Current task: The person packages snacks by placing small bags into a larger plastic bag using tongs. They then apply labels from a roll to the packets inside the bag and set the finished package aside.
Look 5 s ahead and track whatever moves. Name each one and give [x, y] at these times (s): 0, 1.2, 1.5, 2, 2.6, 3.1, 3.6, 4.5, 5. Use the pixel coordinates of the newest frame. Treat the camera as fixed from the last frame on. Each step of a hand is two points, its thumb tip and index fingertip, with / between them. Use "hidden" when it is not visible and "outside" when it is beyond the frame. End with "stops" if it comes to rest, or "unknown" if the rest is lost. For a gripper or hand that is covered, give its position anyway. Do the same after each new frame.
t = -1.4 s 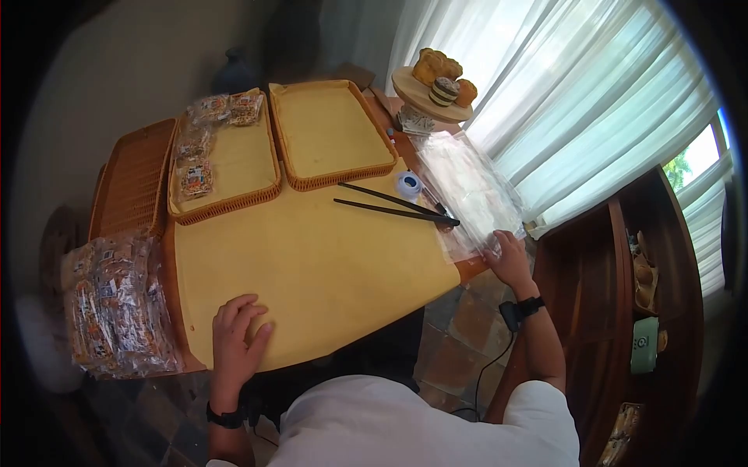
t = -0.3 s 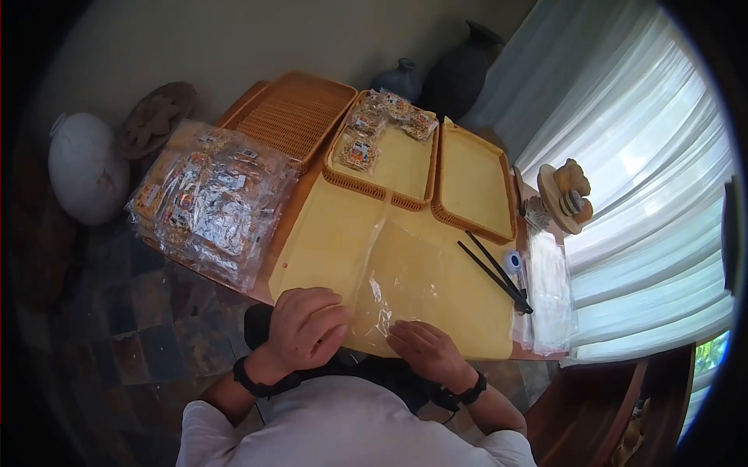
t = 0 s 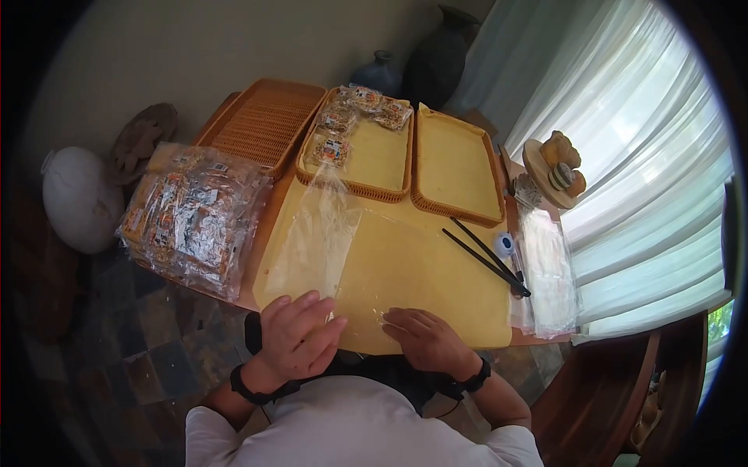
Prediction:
black tongs: [489, 258] [492, 250] [418, 163] [384, 135] [421, 150] [478, 326] [467, 333] [430, 315] [417, 302]
large clear plastic bag: [345, 257] [330, 257] [327, 262] [329, 257] [331, 258] [349, 267] [361, 269] [354, 276] [358, 275]
small wrapped snack packet: [394, 110] [394, 110] [394, 110] [393, 107] [394, 94] [460, 264] [440, 277] [366, 297] [342, 297]
left hand: [334, 332]/[338, 312] [393, 321]/[398, 303] [389, 323]/[396, 308] [392, 319]/[393, 309] [391, 324]/[396, 311] [402, 308]/[382, 291] [393, 293]/[379, 292] [310, 336]/[297, 278] [345, 334]/[328, 279]
right hand: [403, 337]/[391, 324] [498, 270]/[498, 259] [422, 154]/[415, 167] [378, 124]/[374, 134] [418, 151]/[417, 159] [482, 343]/[479, 345] [477, 352]/[476, 355] [449, 329]/[455, 334] [437, 316]/[439, 315]

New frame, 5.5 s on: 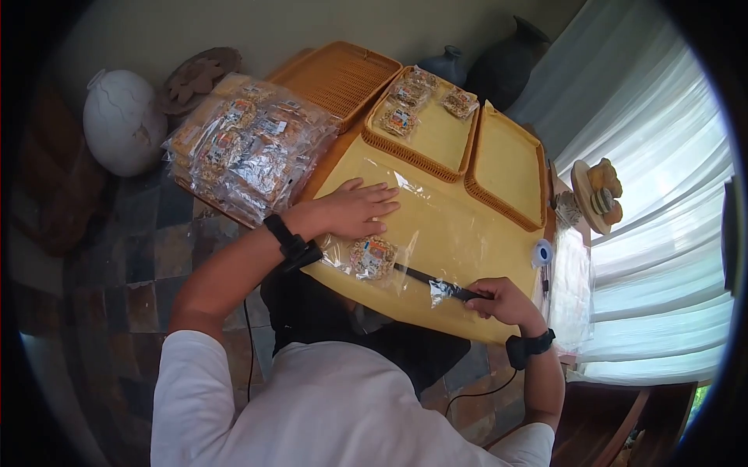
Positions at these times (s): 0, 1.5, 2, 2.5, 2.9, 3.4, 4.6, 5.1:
black tongs: [450, 290] [481, 263] [492, 175] [456, 141] [442, 143] [519, 230] [514, 336] [474, 280]
large clear plastic bag: [406, 239] [401, 227] [404, 223] [399, 213] [401, 214] [405, 223] [409, 227] [412, 224]
small wrapped snack packet: [372, 258] [361, 246] [351, 244] [349, 245] [349, 246] [361, 247] stops
small wrapped snack packet: [399, 120] [399, 120] [399, 120] [399, 120] [396, 115] [482, 173] [482, 283] [425, 231]
left hand: [382, 228]/[395, 205] [372, 267]/[372, 221] [359, 244]/[360, 206] [360, 241]/[357, 198] [361, 241]/[355, 197] [360, 243]/[358, 199] stops
right hand: [467, 305]/[466, 301] [500, 284]/[504, 269] [501, 184]/[502, 198] [462, 142]/[467, 161] [447, 144]/[451, 160] [527, 242]/[521, 257] [523, 348]/[522, 362] [485, 291]/[484, 305]

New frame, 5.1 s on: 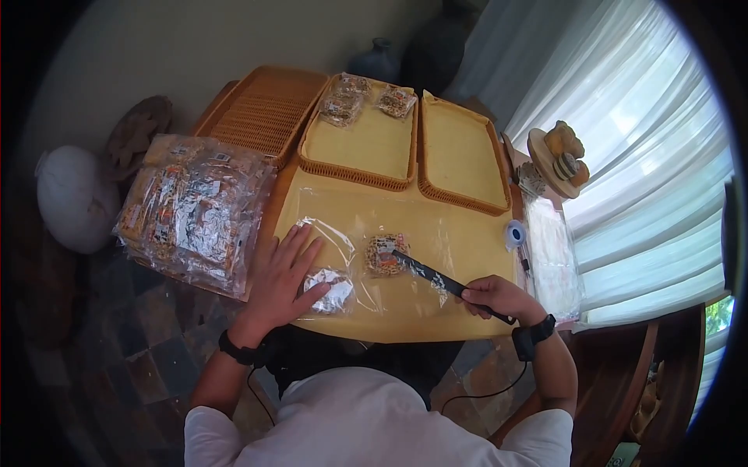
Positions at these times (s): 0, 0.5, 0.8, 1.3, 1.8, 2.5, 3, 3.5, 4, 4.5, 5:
black tongs: [450, 286] [436, 274] [446, 294] [430, 273] [414, 244] [418, 227] [380, 221] [385, 226] [392, 216] [482, 259] [400, 138]
small wrapped snack packet: [387, 255] [359, 249] [354, 247] [341, 235] [329, 224] [326, 235] [334, 239] [343, 243] [342, 243] [338, 231] [345, 236]
right hand: [463, 294]/[466, 307] [454, 285]/[464, 294] [466, 300]/[472, 307] [453, 294]/[452, 281] [439, 272]/[436, 251] [447, 249]/[445, 229] [412, 240]/[409, 219] [410, 239]/[406, 219] [419, 234]/[416, 214] [506, 276]/[507, 272] [407, 142]/[409, 159]

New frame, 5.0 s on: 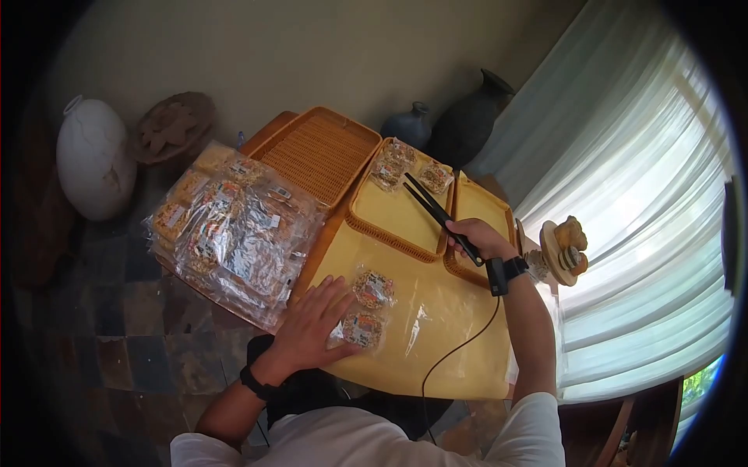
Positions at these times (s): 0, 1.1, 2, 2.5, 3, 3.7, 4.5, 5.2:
black tongs: [442, 217] [509, 361] [502, 383] [488, 374] [450, 329] [442, 339] [443, 319] [443, 311]
large clear plastic bag: [409, 313] [423, 313] [422, 317] [412, 318] [420, 324] [436, 331] [435, 320] [433, 321]
small wrapped snack packet: [389, 169] [506, 310] [501, 341] [457, 330] [410, 286] [373, 266] stops
left hand: [359, 350]/[352, 295] [382, 356]/[384, 315] [463, 367]/[454, 360] [464, 375]/[463, 368] [473, 387]/[471, 382] [388, 331]/[399, 311] [387, 342]/[399, 312] [381, 345]/[396, 316]
right hand: [448, 222]/[445, 237] [510, 377]/[502, 383] [503, 402]/[497, 408] [495, 382]/[490, 391] [464, 339]/[460, 353] [468, 362]/[470, 351] [462, 340]/[468, 328] [463, 333]/[468, 326]

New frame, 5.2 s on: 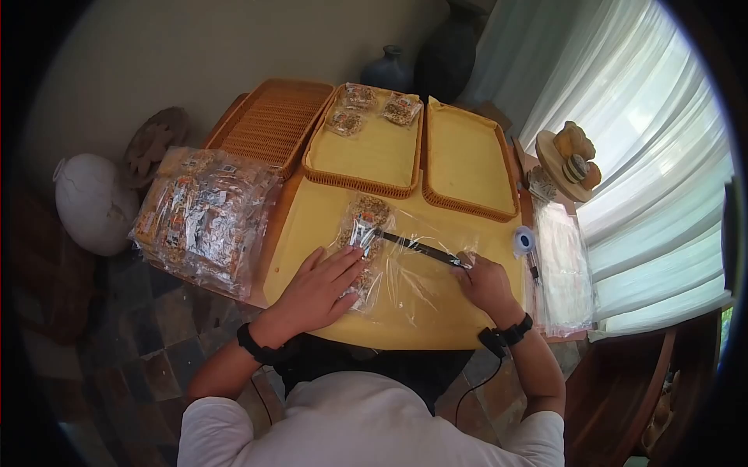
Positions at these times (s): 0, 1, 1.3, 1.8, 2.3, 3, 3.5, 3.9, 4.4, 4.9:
black tongs: [427, 250] [448, 260] [505, 279] [441, 133] [419, 128] [496, 246] [484, 319] [498, 300] [483, 315] [477, 309]
large clear plastic bag: [407, 263] [406, 259] [386, 256] [351, 257] [342, 256] [374, 261] [388, 256] [388, 258] [383, 258] [374, 260]
small wrapped snack packet: [402, 109] [402, 109] [402, 109] [402, 109] [389, 111] [463, 197] [466, 286] [488, 266] [463, 284] [422, 297]
left hand: [352, 297]/[362, 264] [359, 268]/[367, 231] [337, 279]/[337, 243] [300, 294]/[285, 253] [306, 293]/[286, 252] [324, 307]/[314, 258] [342, 315]/[333, 266] stops
right hand: [454, 272]/[460, 262] [473, 285]/[478, 275] [531, 299]/[534, 301] [450, 141]/[465, 157] [431, 132]/[439, 143] [511, 270]/[510, 282] [503, 344]/[501, 351] [512, 328]/[511, 336] [500, 339]/[501, 347] [505, 333]/[506, 336]

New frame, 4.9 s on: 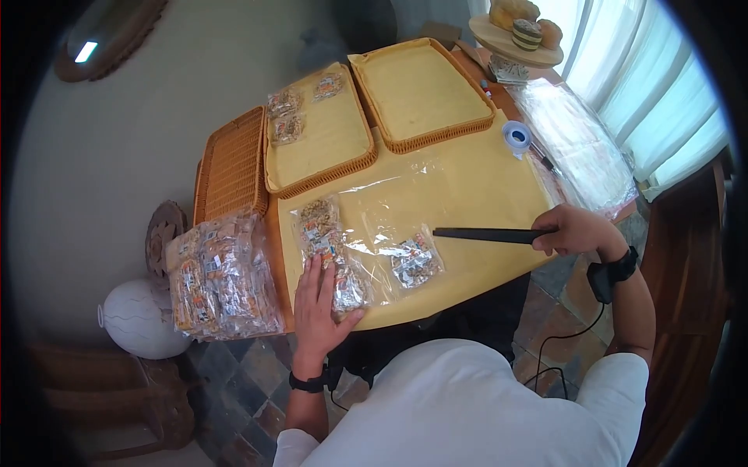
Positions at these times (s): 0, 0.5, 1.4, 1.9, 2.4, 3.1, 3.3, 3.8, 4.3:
black tongs: [497, 236] [486, 250] [485, 254] [483, 250] [493, 247] [489, 248] [478, 252] [515, 230] [516, 162]
small wrapped snack packet: [414, 259] [414, 259] [391, 275] [388, 262] [398, 251] [400, 259] [390, 267] [384, 281] [388, 272]
left hand: [364, 308]/[330, 263] [365, 309]/[329, 263] [444, 307]/[445, 298] [445, 304]/[440, 300] [460, 304]/[463, 293] [460, 290]/[456, 284] [463, 289]/[459, 285] [383, 293]/[370, 261] [340, 267]/[328, 241]
right hand: [537, 250]/[542, 251] [526, 256]/[529, 257] [518, 256]/[527, 261] [513, 256]/[516, 266] [522, 253]/[522, 262] [518, 251]/[522, 258] [508, 252]/[513, 258] [553, 231]/[558, 231] [555, 186]/[556, 186]

